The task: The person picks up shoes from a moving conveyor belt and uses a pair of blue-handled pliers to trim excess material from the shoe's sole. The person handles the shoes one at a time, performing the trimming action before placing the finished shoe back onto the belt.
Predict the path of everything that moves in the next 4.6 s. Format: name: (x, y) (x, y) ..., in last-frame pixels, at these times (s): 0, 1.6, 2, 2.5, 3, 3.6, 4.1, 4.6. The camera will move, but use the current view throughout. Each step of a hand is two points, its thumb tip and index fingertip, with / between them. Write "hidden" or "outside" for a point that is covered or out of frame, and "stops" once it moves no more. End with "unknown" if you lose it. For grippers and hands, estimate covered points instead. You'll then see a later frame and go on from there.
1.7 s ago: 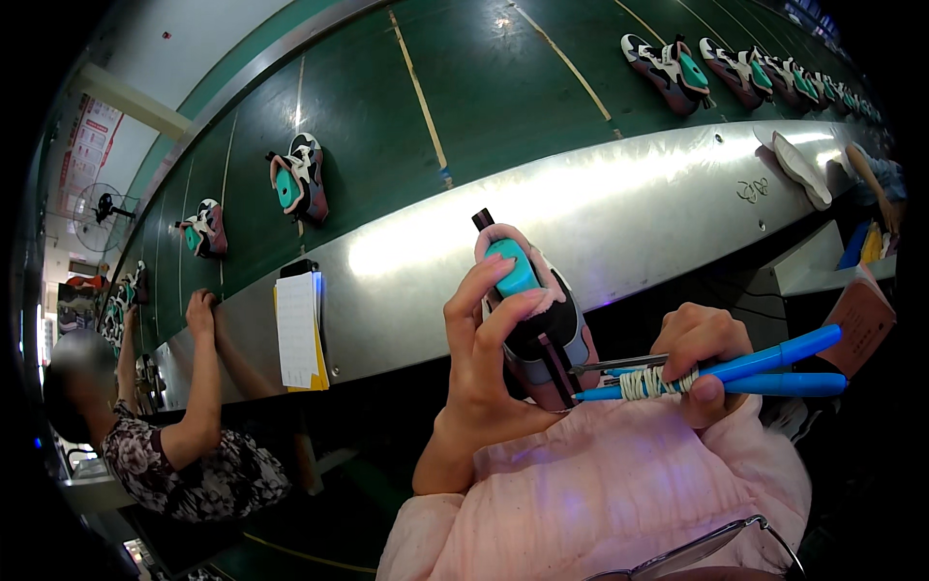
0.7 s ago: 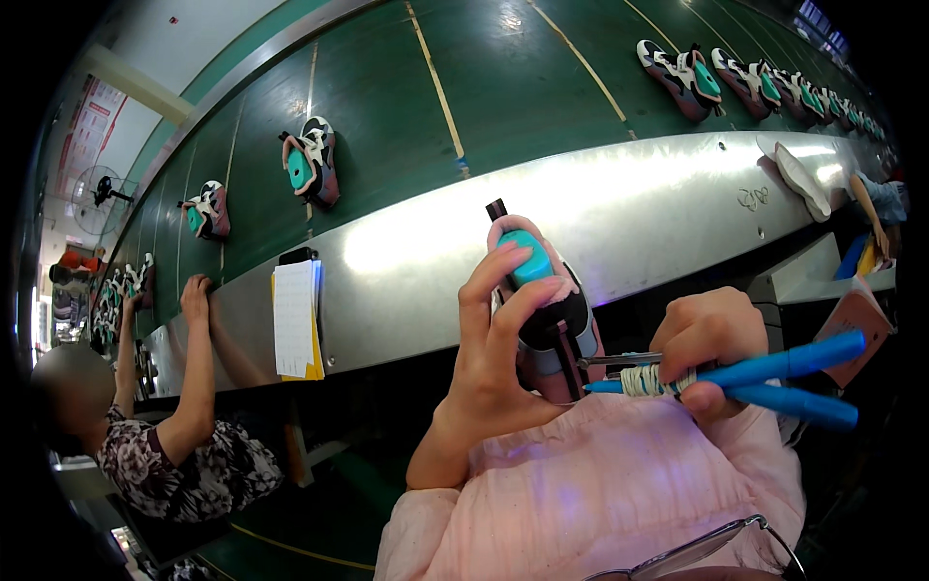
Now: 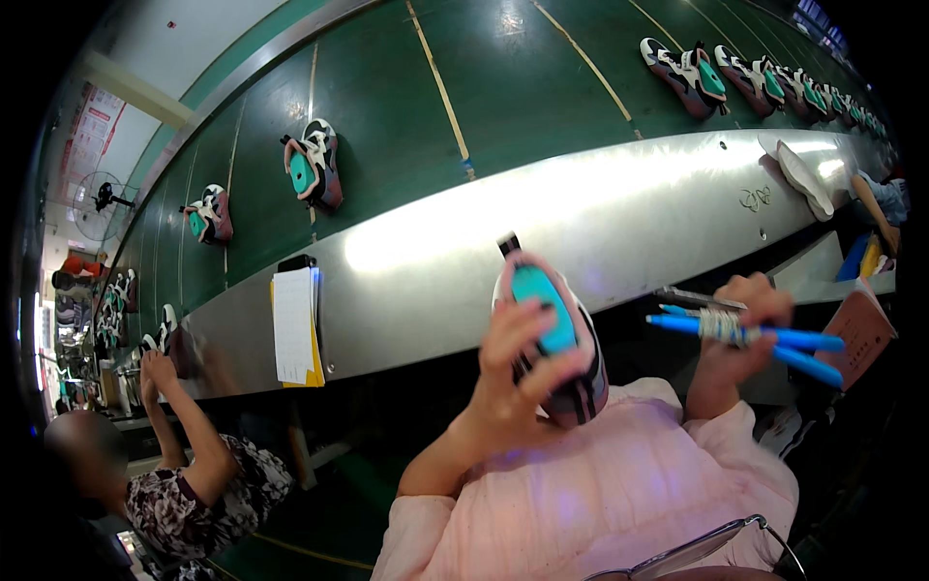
bundle of blue pens and metal tools: (737, 333) (657, 234) (656, 234) (655, 235) (651, 305) (597, 362) (599, 362) (645, 379)
pink and black sneaker with teal insert: (552, 334) (531, 85) stops
pink and black sneaker with teal insert: (314, 167) (442, 250) (461, 259) (467, 297) (498, 330) (494, 329) (495, 331) (508, 336)
left hand: (581, 397)/(577, 360) (455, 305)/(396, 273) (408, 244)/(406, 237) (471, 241)/(433, 207) (521, 305)/(493, 262) (516, 306)/(489, 258) (515, 310)/(490, 261) (521, 316)/(494, 275)
right hand: (769, 347)/(736, 313) (671, 215)/(656, 224) (674, 214)/(657, 223) (667, 214)/(651, 222) (623, 317)/(666, 274) (531, 367)/(606, 353) (535, 361)/(612, 343) (587, 381)/(669, 352)

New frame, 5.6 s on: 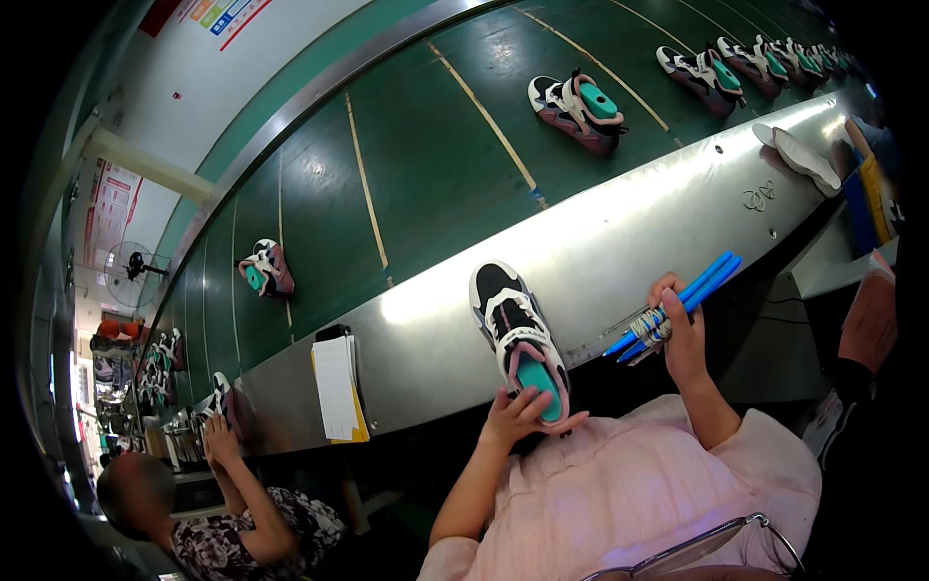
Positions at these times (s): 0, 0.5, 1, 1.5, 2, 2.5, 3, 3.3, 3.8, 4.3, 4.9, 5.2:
bundle of blue pens and metal tools: (668, 315) (705, 376) (655, 440) (642, 459) (674, 462) (655, 289) (640, 276) (632, 276) (627, 267) (619, 286) (618, 297) (612, 296)
pink and black sneaker with teal insert: (518, 341) (528, 379) (520, 379) (516, 379) (522, 383) (504, 332) (447, 176) stops
pink and black sneaker with teal insert: (266, 270) (266, 270) (266, 270) (266, 270) (266, 270) (266, 270) (266, 270) (266, 270) (266, 270) (266, 270) (273, 271) (353, 305)
left hand: (573, 408)/(588, 409) (569, 417)/(524, 366) (568, 425)/(512, 368) (565, 425)/(504, 372) (559, 434)/(510, 385) (547, 408)/(547, 404) (569, 379)/(539, 348) outside outside (321, 278)/(280, 280) (284, 272)/(255, 279) (350, 327)/(315, 294)
right hand: (667, 290)/(658, 306) (726, 372)/(689, 357) (649, 468)/(636, 430) (612, 487)/(604, 450) (685, 490)/(670, 444) (664, 266)/(649, 280) (651, 254)/(638, 268) (639, 245)/(624, 258) (629, 241)/(615, 252) (623, 264)/(615, 283) (618, 274)/(612, 290) (617, 271)/(609, 288)

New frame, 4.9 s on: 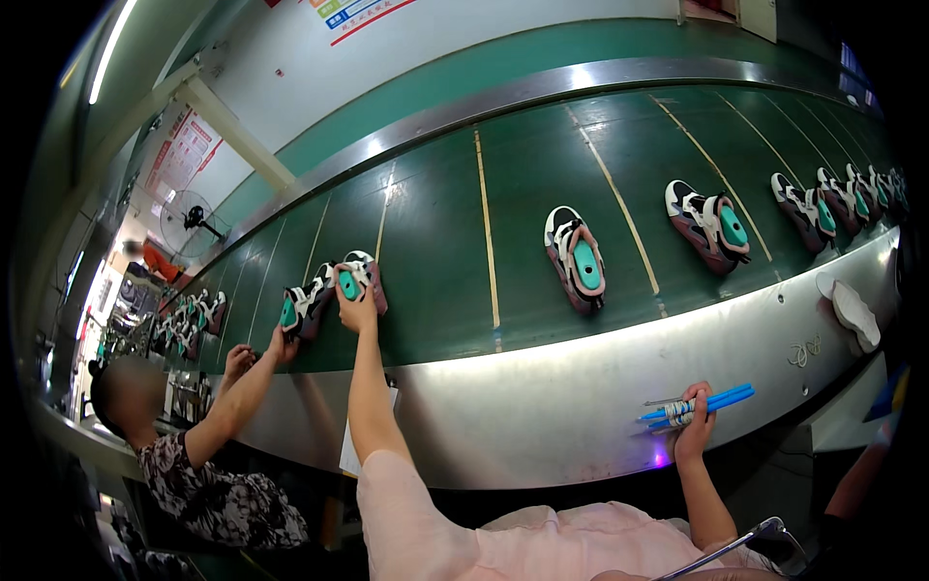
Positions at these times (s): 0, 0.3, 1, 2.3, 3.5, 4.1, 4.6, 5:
bundle of blue pens and metal tools: (694, 410) (690, 408) (695, 404) (644, 526) (582, 555) (615, 485) (600, 490) (607, 521)
pink and black sneaker with teal insert: (361, 282) (455, 352) (531, 409) (532, 506) (519, 510) (485, 413) (485, 466) (492, 450)
left hand: (372, 287)/(339, 282) (445, 372)/(418, 328) (484, 401)/(478, 391) (555, 492)/(537, 461) (539, 498)/(525, 470) (479, 362)/(453, 354) (457, 503)/(446, 450) (510, 507)/(508, 522)
right hand: (700, 391)/(690, 403) (701, 388)/(689, 400) (706, 385)/(690, 394) (611, 527)/(659, 506) (541, 535)/(586, 536) (601, 483)/(618, 467) (612, 469)/(595, 477) (609, 509)/(597, 504)

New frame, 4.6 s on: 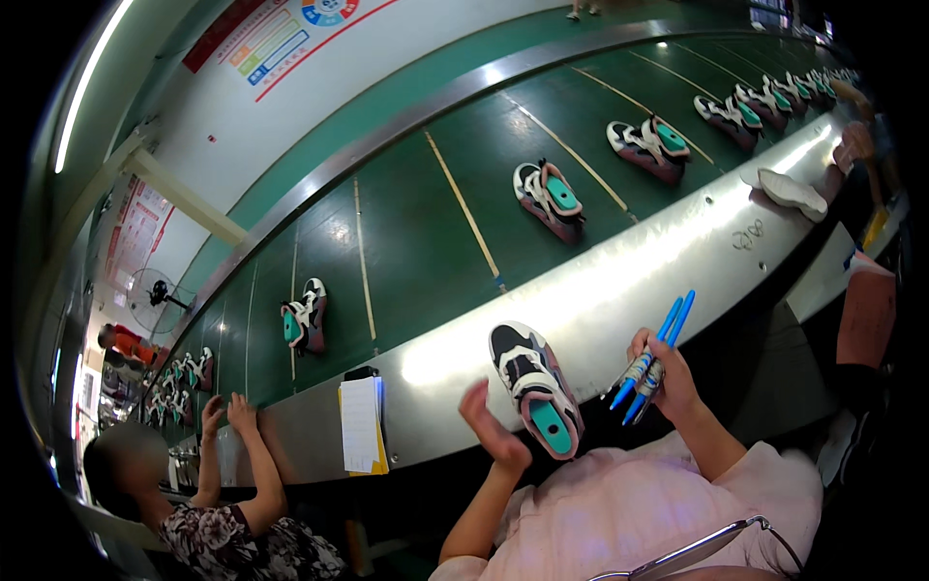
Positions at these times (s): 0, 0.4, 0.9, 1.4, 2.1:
bundle of blue pens and metal tools: (650, 363) (675, 367) (657, 412) (638, 426) (620, 439)
pink and black sneaker with teal insert: (534, 388) (532, 383) (536, 408) (526, 410) (515, 415)
left hand: (521, 435)/(490, 389) (568, 439)/(575, 445) (579, 445)/(522, 387) (576, 448)/(517, 391) (567, 450)/(505, 397)
right hand: (652, 336)/(640, 355) (671, 350)/(657, 359) (648, 416)/(630, 409) (618, 434)/(609, 424) (600, 452)/(595, 437)

